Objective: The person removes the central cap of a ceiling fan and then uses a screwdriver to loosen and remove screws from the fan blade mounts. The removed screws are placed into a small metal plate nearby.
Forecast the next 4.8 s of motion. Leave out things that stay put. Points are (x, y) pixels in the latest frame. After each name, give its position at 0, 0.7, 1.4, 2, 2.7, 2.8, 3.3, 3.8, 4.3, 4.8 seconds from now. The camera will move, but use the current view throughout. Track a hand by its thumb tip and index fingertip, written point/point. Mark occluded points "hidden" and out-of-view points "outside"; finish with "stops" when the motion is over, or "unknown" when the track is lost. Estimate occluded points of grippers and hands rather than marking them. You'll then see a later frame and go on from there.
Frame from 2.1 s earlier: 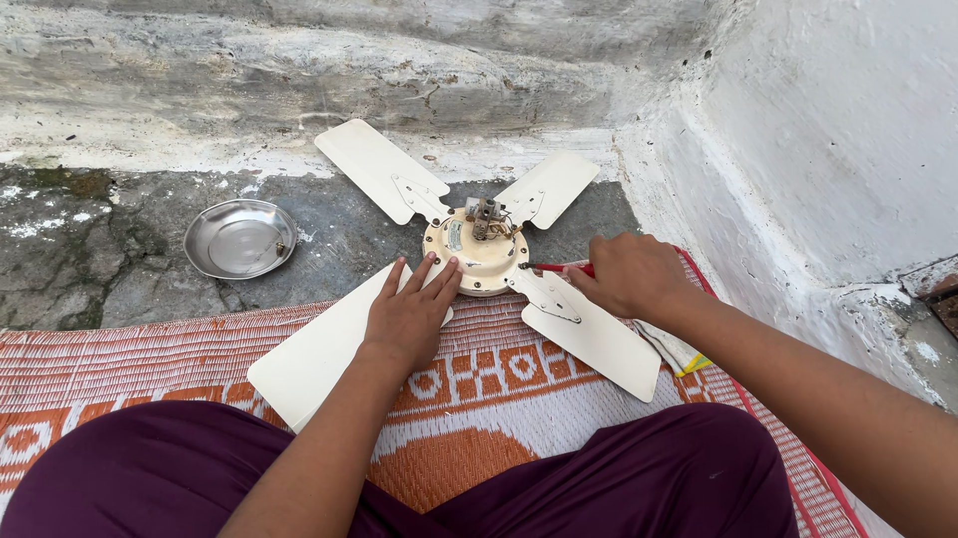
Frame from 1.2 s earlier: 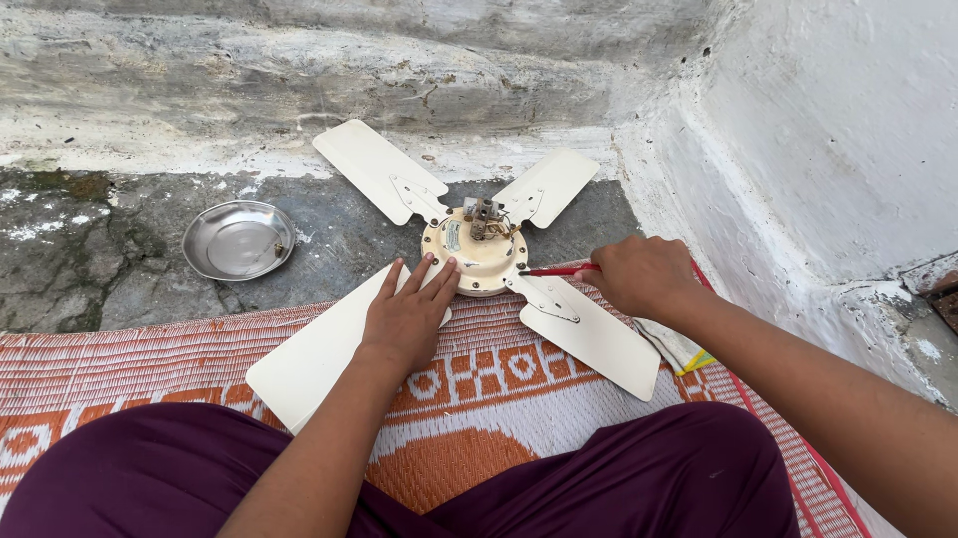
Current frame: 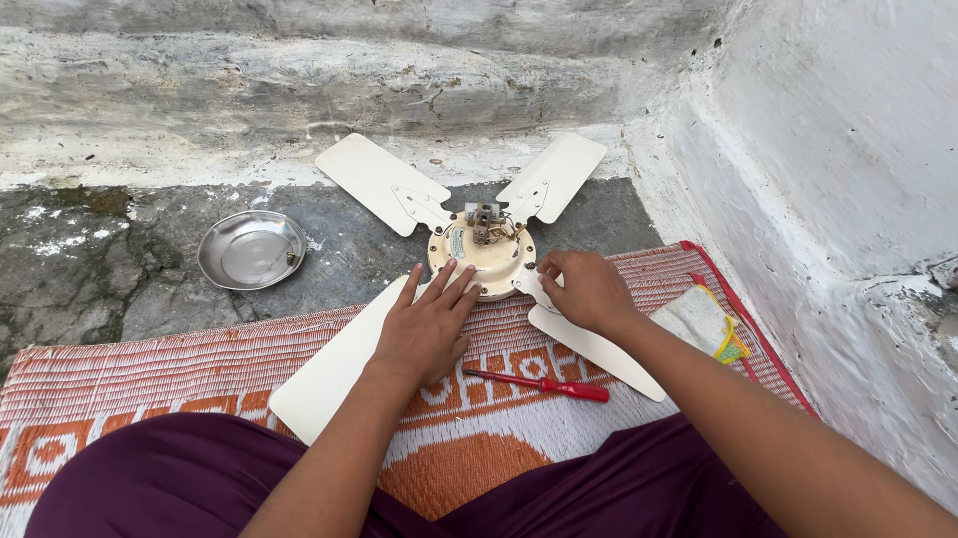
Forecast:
red screwdriver: (548, 386) (548, 386) (548, 386) (548, 386) (548, 386) (548, 386) (548, 386) (548, 386) (530, 379) (564, 345)
small dark screw: (531, 266) (534, 268) (482, 258) hidden hidden hidden hidden hidden hidden hidden
left hand: (466, 342)/(476, 287) (459, 320)/(485, 292) (481, 259)/(486, 254) (314, 265)/(293, 276) (253, 262)/(250, 276) (255, 262)/(251, 276) (304, 237)/(304, 234) (428, 284)/(436, 268) (441, 336)/(407, 277) (446, 363)/(407, 296)
right hand: (543, 282)/(545, 277) (547, 276)/(541, 266) (495, 265)/(487, 251) (381, 269)/(367, 255) (309, 268)/(302, 268) (308, 266)/(302, 266) (332, 244)/(321, 243) (474, 257)/(460, 252) (552, 412)/(549, 373) (572, 355)/(573, 345)

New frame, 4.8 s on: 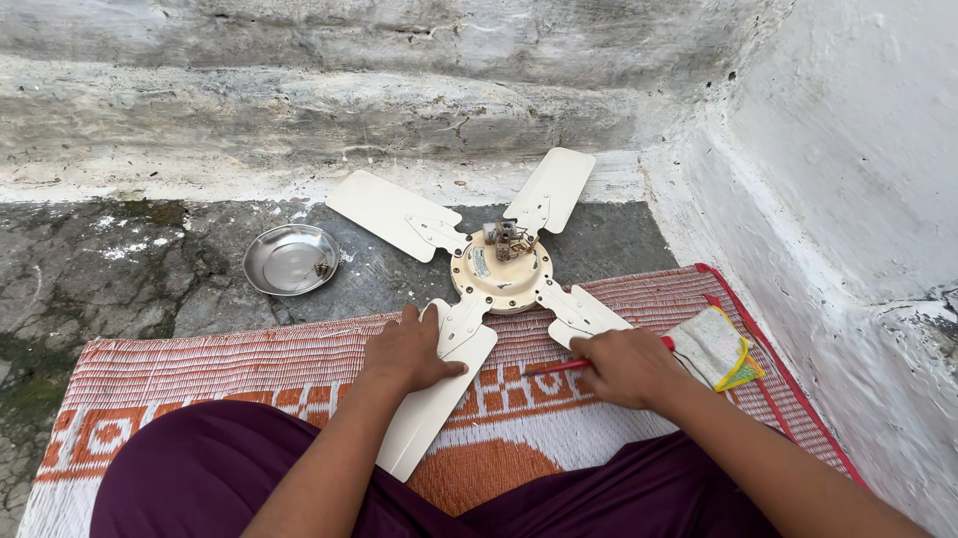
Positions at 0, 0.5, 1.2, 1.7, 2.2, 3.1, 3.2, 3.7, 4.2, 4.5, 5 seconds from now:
white fan blade: (599, 326) (639, 371) (671, 375) (679, 366) stops
red screwdriver: (584, 363) (628, 317) (619, 286) (566, 292) (556, 288) (549, 286) (550, 286) (553, 282) (540, 279) (521, 285) (516, 288)
right hand: (588, 371)/(590, 361) (615, 339)/(633, 332) (614, 309)/(619, 309) (566, 309)/(575, 294) (554, 295)/(550, 274) (546, 291)/(536, 277) (548, 293)/(536, 276) (550, 289)/(536, 273) (545, 264)/(526, 273) (518, 257)/(513, 265) (518, 272)/(510, 270)

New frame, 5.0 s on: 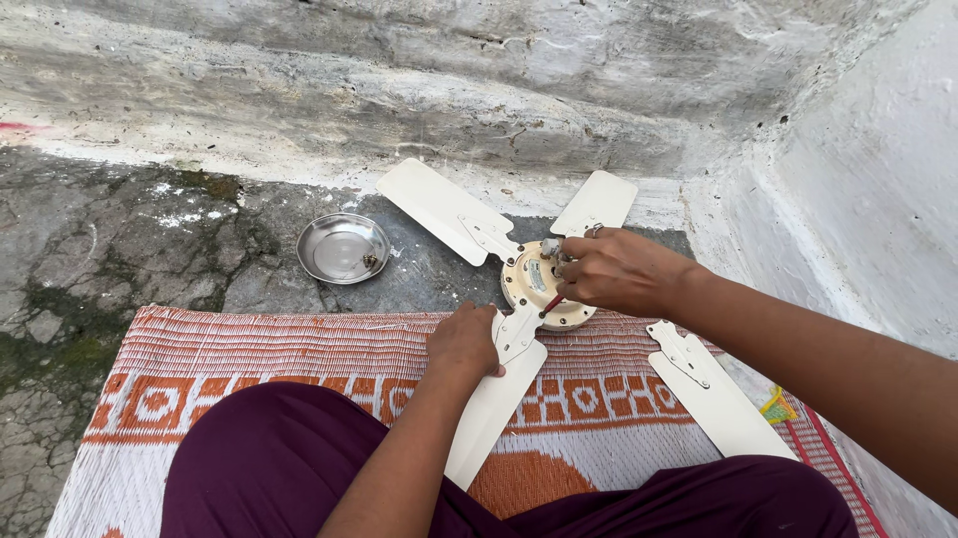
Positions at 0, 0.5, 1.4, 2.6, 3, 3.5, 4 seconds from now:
red screwdriver: (557, 300) (570, 301) (571, 296) (571, 290) stops
right hand: (585, 288)/(576, 285) (582, 285)/(609, 287) (585, 290)/(599, 279) (576, 261)/(598, 258) (613, 279)/(586, 263) (598, 266)/(599, 260) (586, 269)/(581, 240)

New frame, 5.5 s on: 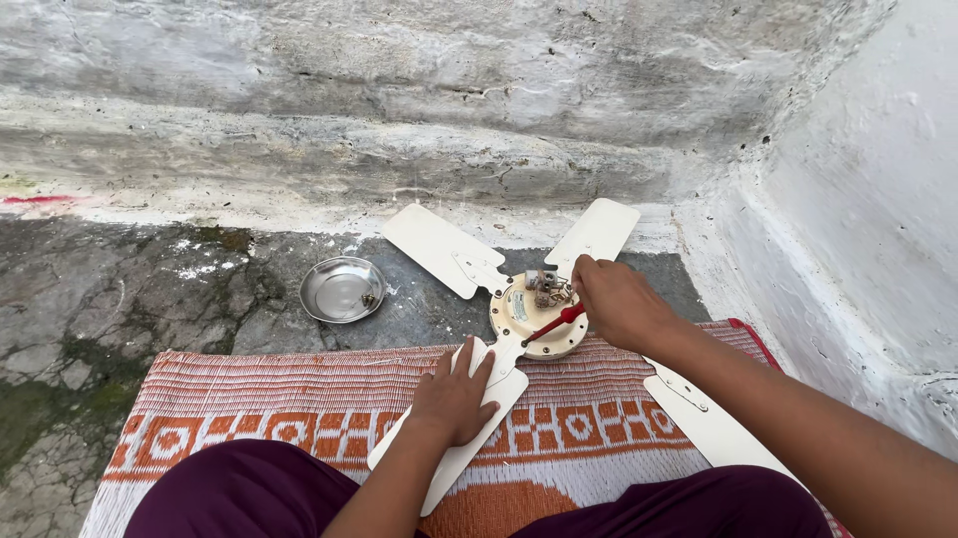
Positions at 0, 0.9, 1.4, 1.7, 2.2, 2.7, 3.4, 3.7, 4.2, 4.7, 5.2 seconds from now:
red screwdriver: (563, 318) (537, 321) (535, 322) (535, 330) (537, 335) (546, 332) (543, 343) (551, 338) (555, 331) (547, 332) (548, 326)
right hand: (576, 282)/(585, 285) (558, 298)/(562, 287) (576, 314)/(545, 305) (555, 303)/(568, 288) (550, 315)/(570, 297) (565, 330)/(564, 322) (569, 338)/(567, 327) (568, 330)/(576, 323) (572, 322)/(584, 319) (566, 328)/(573, 318) (590, 325)/(557, 318)

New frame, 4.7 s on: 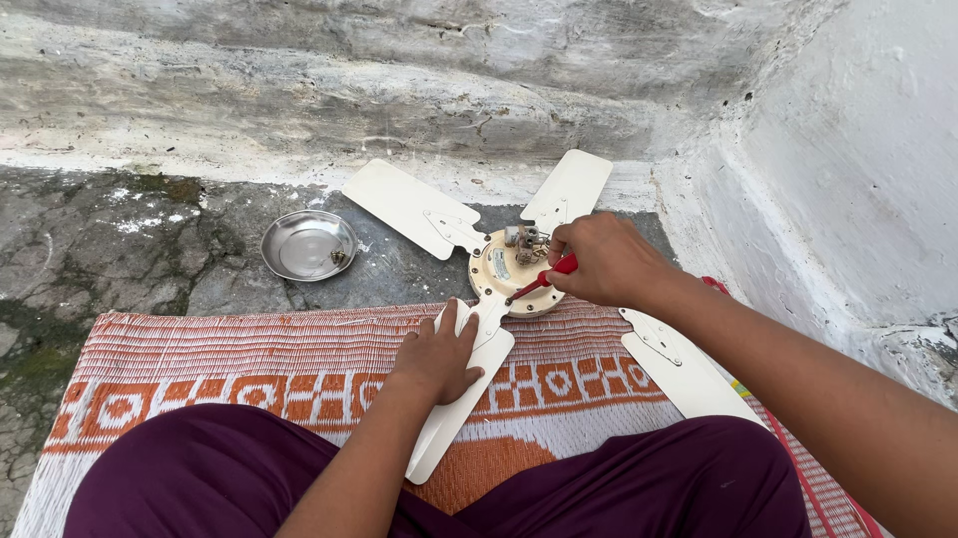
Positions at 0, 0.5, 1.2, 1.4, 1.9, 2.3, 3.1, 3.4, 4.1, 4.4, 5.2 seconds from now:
red screwdriver: (543, 279) (545, 273) (542, 285) (543, 289) (543, 305) (563, 319) (573, 371) stops
small dark screw: (507, 302) (507, 302) (507, 302) (507, 302) (507, 302) hidden hidden hidden (335, 246) (332, 255) hidden
left hand: (482, 375)/(472, 313) (483, 376)/(473, 314) (481, 375)/(472, 314) (481, 374)/(472, 313) (482, 373)/(473, 311) (481, 371)/(471, 309) (486, 330)/(491, 308) (486, 312)/(478, 307) (335, 244)/(329, 247) (328, 251)/(324, 252) (425, 287)/(427, 273)
right hand: (558, 277)/(565, 267) (582, 274)/(548, 266) (556, 283)/(575, 276) (559, 292)/(566, 272) (565, 306)/(575, 295) (580, 329)/(591, 317) (581, 347)/(579, 345) (542, 322)/(539, 321) (412, 281)/(403, 281) (413, 288)/(404, 289) (568, 283)/(582, 266)

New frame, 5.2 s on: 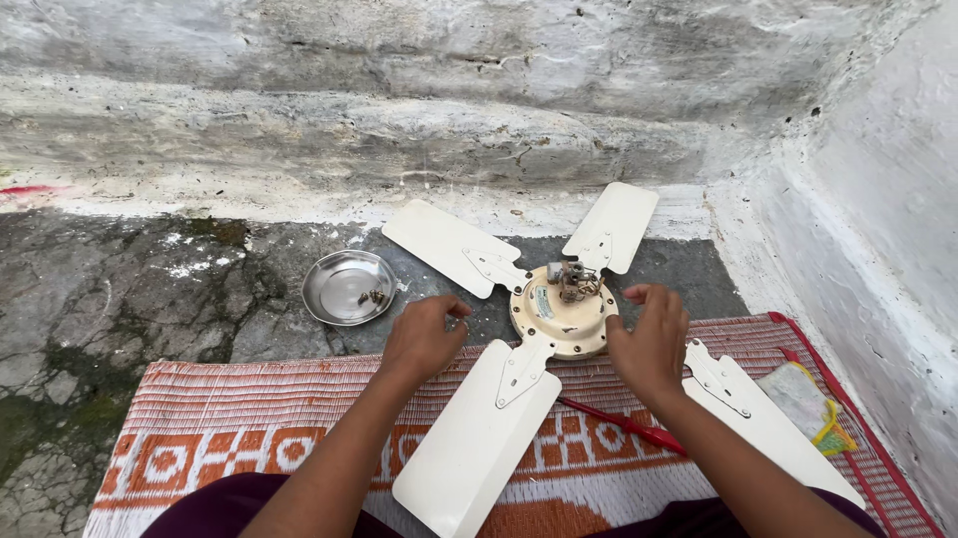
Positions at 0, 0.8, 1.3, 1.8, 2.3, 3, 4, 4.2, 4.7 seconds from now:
cream ceiling fan: (564, 309) (560, 317) (557, 324) (568, 323) (569, 326) (559, 329) stops
red screwdriver: (629, 424) (629, 424) (629, 424) (640, 425) (708, 360) (578, 330) (542, 337) (549, 335) (546, 351)
left hand: (461, 328)/(463, 313) (515, 366)/(513, 353) (526, 381)/(522, 369) (532, 383)/(522, 365) (537, 396)/(519, 348) (535, 405)/(524, 353) stops
right hand: (616, 319)/(631, 301) (605, 324)/(599, 331) (613, 352)/(612, 345) (663, 448)/(660, 415) (711, 341)/(707, 338) (589, 313)/(598, 309) (568, 322)/(554, 316) (583, 323)/(566, 320) (590, 323)/(570, 325)

